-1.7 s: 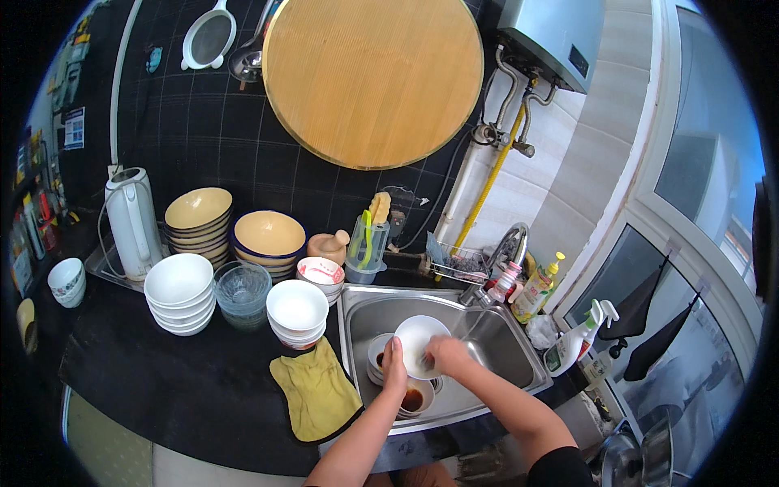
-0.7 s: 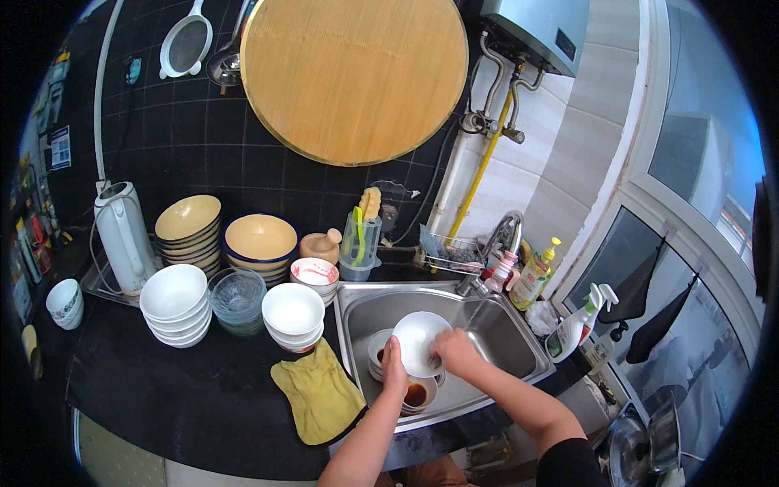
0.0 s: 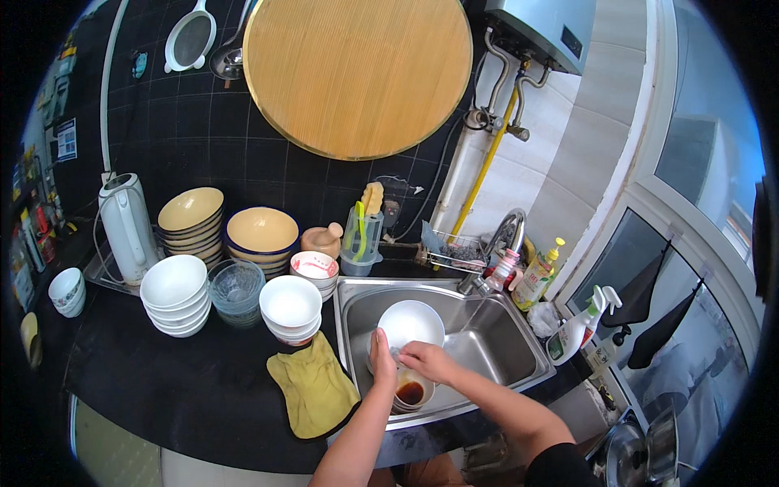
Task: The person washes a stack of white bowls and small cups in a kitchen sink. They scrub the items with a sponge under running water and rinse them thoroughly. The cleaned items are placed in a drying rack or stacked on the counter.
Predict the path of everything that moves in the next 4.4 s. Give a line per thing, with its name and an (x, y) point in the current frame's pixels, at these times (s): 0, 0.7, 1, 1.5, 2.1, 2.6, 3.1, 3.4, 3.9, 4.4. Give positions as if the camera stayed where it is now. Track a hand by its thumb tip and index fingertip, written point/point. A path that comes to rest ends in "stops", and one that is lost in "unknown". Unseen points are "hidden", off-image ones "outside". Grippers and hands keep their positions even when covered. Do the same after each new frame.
thin grey scrubbing cloth: (399, 354) (426, 331) (392, 336) (394, 335) (413, 337) (400, 358) (448, 319) (438, 327) (401, 347) (390, 339)
left hand: (378, 333)/(384, 327) (381, 328)/(387, 326) (370, 329)/(379, 326) (371, 329)/(382, 327) (372, 328)/(376, 324) (368, 326)/(382, 326) (392, 331)/(399, 331) (405, 347)/(406, 335) (404, 349)/(401, 339) (412, 354)/(410, 346)
right hand: (405, 366)/(403, 355) (430, 335)/(428, 331) (392, 360)/(387, 340) (398, 369)/(393, 345) (423, 358)/(417, 337) (411, 372)/(410, 356) (442, 313)/(429, 317) (436, 322)/(422, 328) (408, 348)/(405, 338) (397, 340)/(387, 327)

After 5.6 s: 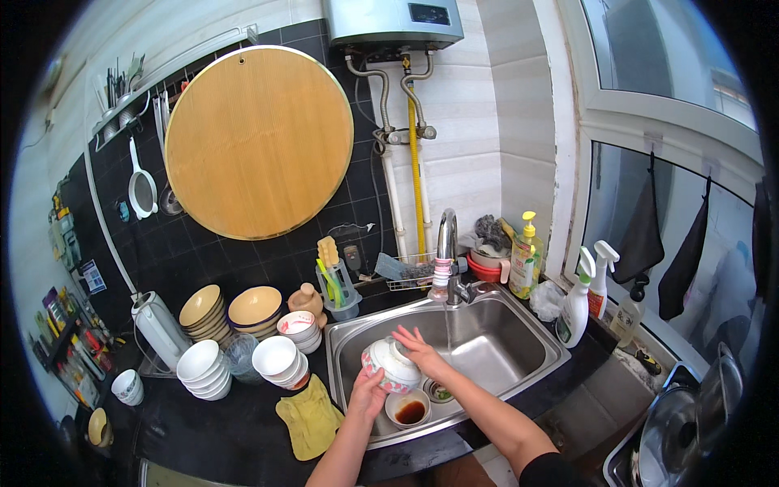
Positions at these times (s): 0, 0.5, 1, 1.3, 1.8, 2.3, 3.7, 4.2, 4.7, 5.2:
large white bowl with pink floral band: (392, 364) (396, 358) (392, 353) (394, 351) (444, 351) (459, 339) (452, 368) stops
white bowl with red flower print: (385, 376) (385, 376) (385, 376) (385, 376) (385, 376) (385, 376) (386, 377) (387, 375) (401, 355) (386, 356)
thin grey scrubbing cloth: (403, 347) (417, 339) (423, 339) (423, 340) (454, 348) (476, 353) (467, 348) (470, 348) (462, 381) (394, 355)
left hand: (382, 368)/(382, 354) (380, 361)/(380, 348) (369, 358)/(373, 348) (374, 359)/(376, 347) (443, 377)/(443, 369) (464, 362)/(461, 358) (374, 390)/(367, 396) (368, 380)/(369, 382) (390, 365)/(386, 360) (376, 372)/(370, 375)
right hand: (409, 355)/(394, 333) (419, 355)/(418, 331) (422, 352)/(425, 337) (423, 352)/(426, 337) (455, 327)/(439, 343) (473, 350)/(477, 346) (472, 346)/(472, 339) (473, 348)/(474, 341) (463, 377)/(458, 375) (409, 364)/(403, 359)

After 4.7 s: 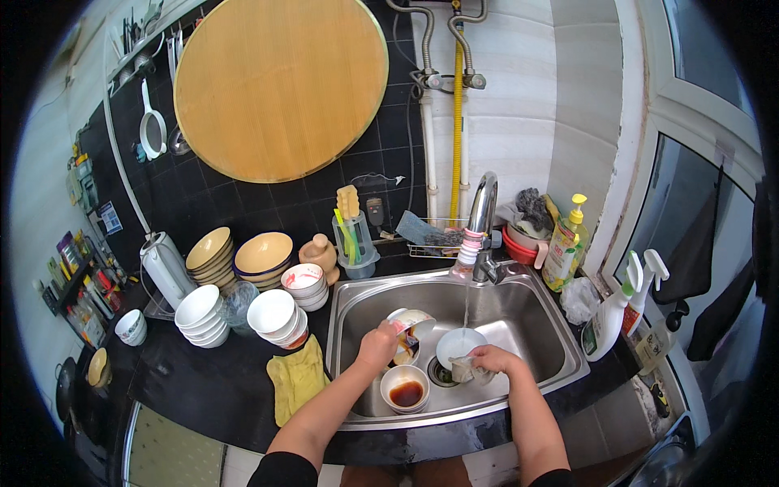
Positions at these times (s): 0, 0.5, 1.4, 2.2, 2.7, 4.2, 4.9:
white bowl with red flower print: (409, 329) (394, 326) (406, 325) (408, 324) (401, 319) (416, 319) (392, 321)
thin grey scrubbing cloth: (469, 368) (400, 329) (397, 343) (417, 332) (419, 321) (436, 295) (400, 327)
left hand: (395, 337)/(392, 332) (379, 342)/(373, 345) (396, 350)/(391, 329) (394, 341)/(389, 325) (374, 323)/(379, 320) (383, 323)/(403, 318) (385, 333)/(384, 315)
right hand: (471, 364)/(467, 360) (415, 341)/(410, 335) (409, 341)/(408, 340) (419, 336)/(422, 334) (405, 358)/(405, 334) (422, 288)/(423, 294) (397, 340)/(393, 325)

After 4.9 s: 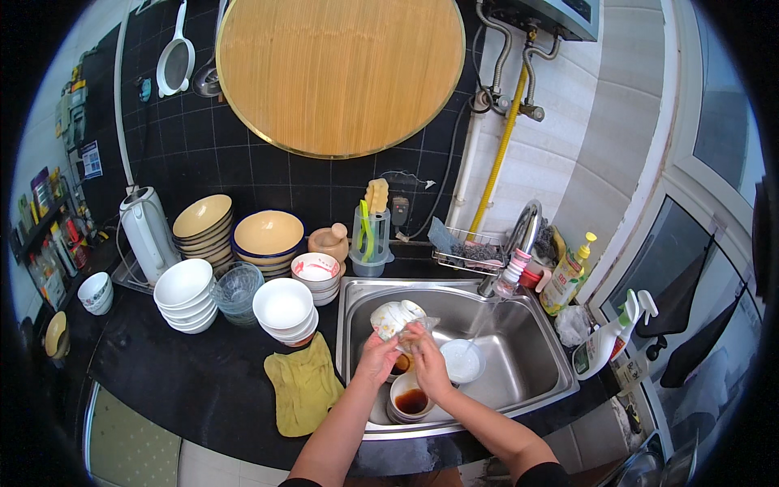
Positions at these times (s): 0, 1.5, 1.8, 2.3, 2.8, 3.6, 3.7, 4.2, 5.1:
white bowl with red flower print: (398, 325) (418, 330) (450, 337) (449, 356) (442, 370) stops
small sauce-stained patterned bowl: (399, 362) (399, 362) (399, 362) (399, 362) (399, 362) (398, 354) (398, 354) (415, 330) (417, 335)
thin grey scrubbing cloth: (417, 334) (431, 353) (465, 357) (476, 346) (472, 345) (458, 365) (457, 367) (457, 369) (410, 344)
left hand: (398, 338)/(395, 319) (426, 356)/(427, 343) (448, 365)/(455, 354) (445, 374)/(453, 371) (436, 353)/(435, 352) (374, 358)/(374, 360) (377, 354)/(376, 355) (399, 341)/(396, 335) (395, 325)/(395, 327)
right hand: (413, 347)/(411, 331) (441, 333)/(422, 331) (468, 337)/(456, 338) (486, 335)/(482, 330) (483, 334)/(478, 327) (460, 351)/(451, 348) (459, 353)/(451, 350) (457, 357)/(452, 354) (409, 348)/(406, 344)

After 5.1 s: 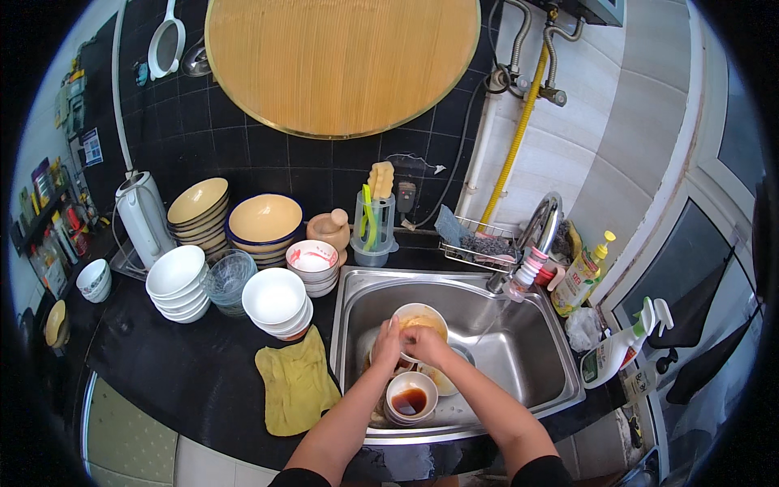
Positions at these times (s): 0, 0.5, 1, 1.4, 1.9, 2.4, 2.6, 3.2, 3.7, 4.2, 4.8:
small sauce-stained patterned bowl: (419, 331) (415, 331) (419, 330) (418, 329) (412, 326) (422, 332) (432, 332) (434, 326) (417, 324) (422, 326) (410, 316)
thin grey scrubbing cloth: (411, 340) (424, 342) (432, 328) (419, 320) (420, 325) (408, 354) (422, 350) (457, 340) (413, 319) (418, 316) (433, 319)
left hand: (396, 319)/(396, 321) (395, 315)/(400, 315) (398, 314)/(408, 319) (399, 315)/(399, 311) (396, 314)/(395, 306) (392, 313)/(406, 322) (400, 314)/(415, 325) (421, 336)/(423, 320) (416, 344)/(416, 328) (422, 349)/(424, 334) (404, 321)/(403, 306)
right hand: (410, 344)/(406, 340) (425, 345)/(423, 342) (432, 335)/(435, 331) (416, 341)/(419, 325) (430, 353)/(424, 331) (403, 360)/(414, 351) (434, 325)/(432, 326) (454, 320)/(447, 321) (417, 343)/(418, 333) (426, 333)/(420, 320) (423, 331)/(432, 313)

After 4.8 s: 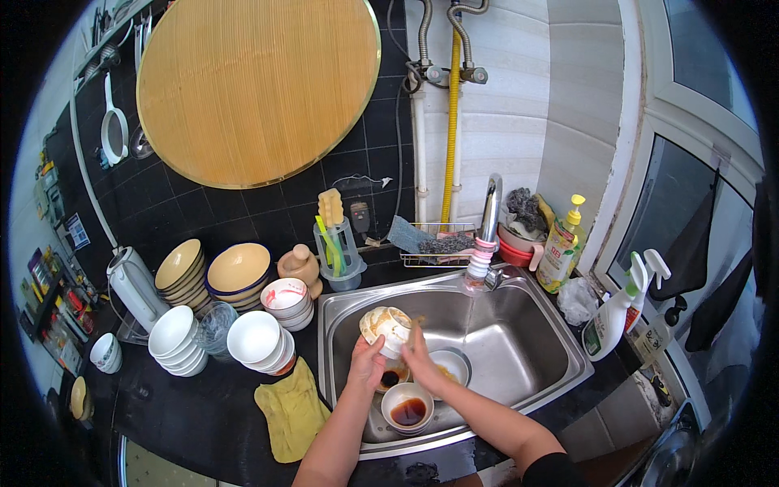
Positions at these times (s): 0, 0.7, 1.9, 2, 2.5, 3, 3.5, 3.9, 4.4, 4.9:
large white bowl with pink floral band: (444, 373) (444, 373) (448, 378) (454, 374) (466, 366) (465, 365) (472, 361) stops
white bowl with red flower print: (443, 373) (443, 373) (449, 373) (455, 369) (466, 361) (465, 361) (472, 357) stops
small sauce-stained patterned bowl: (386, 331) (421, 346) (451, 349) (455, 350) (468, 352) (464, 353) (472, 351) stops
small white bowl: (389, 374) (389, 374) (389, 374) (389, 374) (389, 374) (389, 374) (389, 374) (389, 374) (390, 369) (396, 336)
thin grey scrubbing cloth: (415, 329) (441, 332) (475, 374) hidden hidden hidden (493, 331) (489, 326) (482, 330) (457, 368)
left hand: (384, 337)/(381, 322) (412, 353)/(414, 335) (453, 371)/(453, 363) (453, 374)/(456, 366) (461, 371)/(465, 359) (451, 361)/(451, 375) (456, 350)/(450, 366) (375, 353)/(365, 347) (376, 376)/(376, 377) (394, 345)/(382, 321)
right hand: (406, 343)/(414, 323) (446, 314)/(426, 324) (471, 361)/(473, 364) (478, 362)/(478, 365) (490, 354)/(491, 358) (483, 341)/(486, 341) (494, 337)/(491, 332) (487, 328)/(486, 322) (477, 331)/(477, 324) (451, 359)/(447, 356)

